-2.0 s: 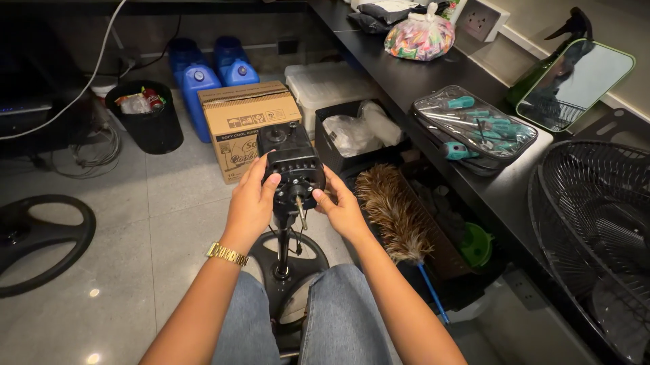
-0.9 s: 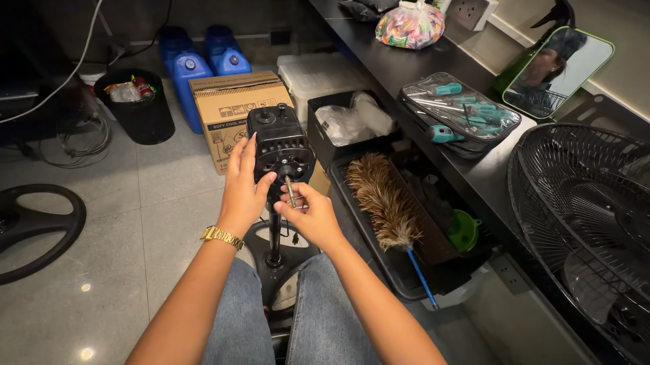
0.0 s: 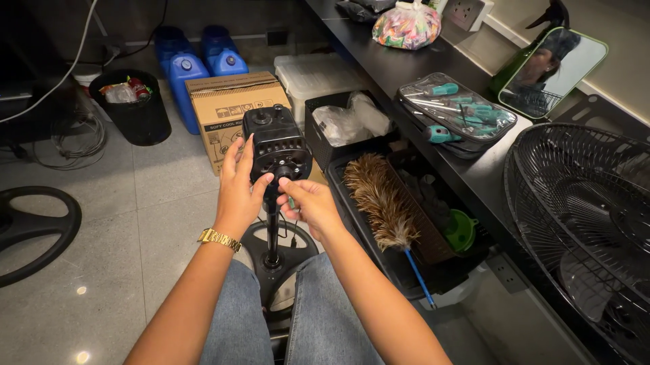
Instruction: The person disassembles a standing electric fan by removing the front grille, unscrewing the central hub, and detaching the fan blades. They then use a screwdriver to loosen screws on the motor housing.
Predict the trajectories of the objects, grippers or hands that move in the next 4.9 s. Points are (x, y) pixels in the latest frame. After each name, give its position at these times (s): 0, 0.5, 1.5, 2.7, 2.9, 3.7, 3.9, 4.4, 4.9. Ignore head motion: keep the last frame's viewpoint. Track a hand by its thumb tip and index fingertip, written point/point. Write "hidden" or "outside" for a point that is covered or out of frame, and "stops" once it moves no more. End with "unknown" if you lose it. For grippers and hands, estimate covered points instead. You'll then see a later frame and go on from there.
teal-handled screwdriver: (436, 134) (436, 134) (347, 242) (301, 227) (299, 226) stops
left hand: (271, 177)/(252, 137) (267, 163)/(249, 141) (268, 169)/(249, 138) (269, 170)/(250, 141) (267, 171)/(250, 142) stops
right hand: (287, 181)/(282, 193) (402, 147)/(404, 140) (355, 278)/(391, 270) (298, 270)/(323, 264) (308, 279)/(310, 270) (303, 261)/(317, 251) (292, 265)/(315, 243) stops

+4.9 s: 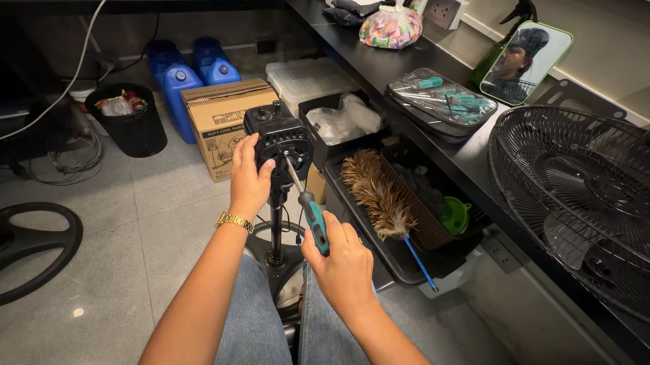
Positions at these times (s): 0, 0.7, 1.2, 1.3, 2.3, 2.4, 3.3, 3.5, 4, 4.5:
left hand: (271, 163)/(256, 136) (270, 163)/(255, 136) (271, 162)/(256, 136) (271, 163)/(256, 135) (271, 163)/(256, 136) (271, 163)/(256, 136) (270, 163)/(256, 134) (271, 165)/(256, 133) (273, 161)/(257, 134) (283, 153)/(256, 136)
right hand: (307, 234)/(326, 212) (310, 231)/(325, 216) (310, 231)/(326, 216) (310, 231)/(326, 215) (314, 230)/(320, 223) (306, 235)/(319, 221) (301, 224)/(308, 219) (302, 220)/(304, 224) (309, 219)/(319, 206) (313, 223)/(326, 212)

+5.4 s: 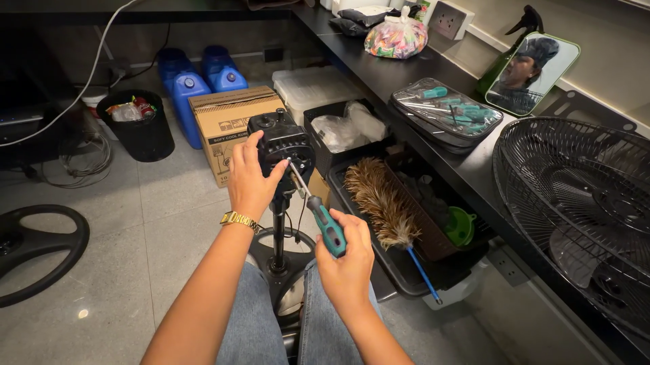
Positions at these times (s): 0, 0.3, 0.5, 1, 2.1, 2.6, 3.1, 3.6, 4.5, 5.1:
left hand: (285, 164)/(259, 133) (286, 164)/(272, 137) (286, 165)/(289, 157) (286, 164)/(288, 159) (289, 165)/(291, 160) stops
right hand: (319, 234)/(334, 210) (321, 231)/(327, 216) (317, 237)/(332, 214) (318, 226)/(329, 211) (314, 227)/(325, 210) (329, 217)/(320, 212) (327, 216)/(323, 216) (316, 224)/(333, 208) (314, 227)/(336, 208) (327, 220)/(340, 209)

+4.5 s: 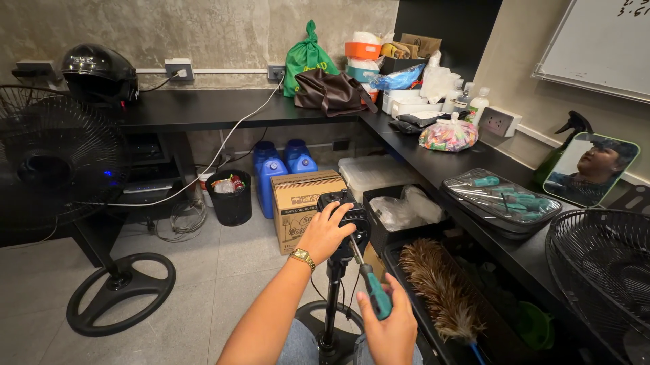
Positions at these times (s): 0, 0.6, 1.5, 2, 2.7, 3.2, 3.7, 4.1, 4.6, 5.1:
teal-handled screwdriver: (368, 274) (373, 273) (366, 273) (373, 275) (374, 273) (371, 275) (381, 288) (392, 291) (394, 297) (422, 313)
left hand: (340, 233)/(350, 229) (341, 232)/(352, 228) (341, 234)/(349, 230) (341, 235)/(352, 231) (340, 234)/(351, 231) (343, 235)/(351, 233) (347, 232)/(349, 227) (349, 232)/(352, 228) (353, 231)/(350, 227) (362, 236)/(355, 230)
right hand: (365, 294)/(387, 279) (377, 288)/(391, 281) (369, 293)/(383, 282) (369, 296)/(384, 287) (377, 288)/(389, 280) (373, 298)/(380, 284) (389, 321)/(394, 303) (399, 323)/(407, 304) (401, 326)/(414, 307) (431, 346)/(443, 324)

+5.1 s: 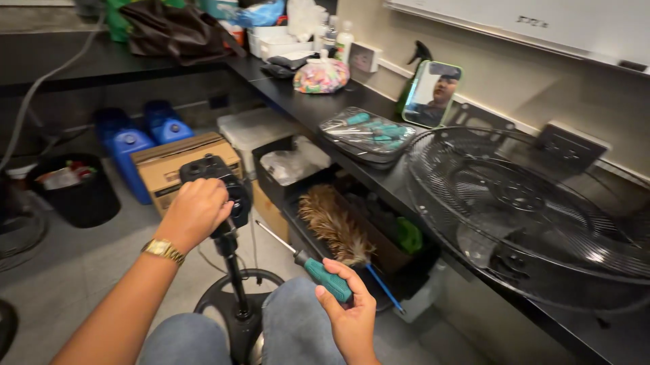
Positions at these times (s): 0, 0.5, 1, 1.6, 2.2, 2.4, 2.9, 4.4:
teal-handled screwdriver: (307, 263) (352, 291) (361, 296) (293, 255) (270, 249) (269, 248) (269, 249) (260, 249)
left hand: (235, 205)/(226, 201) (394, 182)/(386, 179) (406, 174)/(403, 173) (214, 220)/(210, 211) (226, 227)/(204, 177) stops
right hand: (317, 290)/(326, 266) (365, 313)/(373, 295) (370, 308)/(376, 296) (307, 280)/(315, 260) (278, 272)/(286, 253) (277, 273)/(286, 254) (275, 272)/(285, 256) (285, 262)/(270, 271)

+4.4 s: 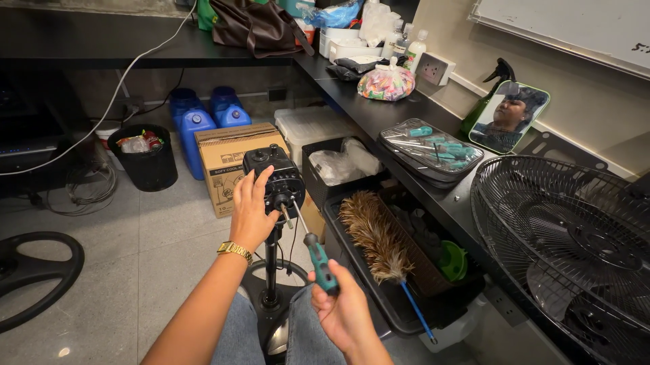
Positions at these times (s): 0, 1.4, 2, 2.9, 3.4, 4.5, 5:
right hand: (336, 262)/(319, 268) (313, 272)/(329, 251) (336, 265)/(325, 274) (329, 266)/(322, 275) (330, 266)/(324, 275) (309, 269)/(320, 254) (306, 270)/(321, 251)

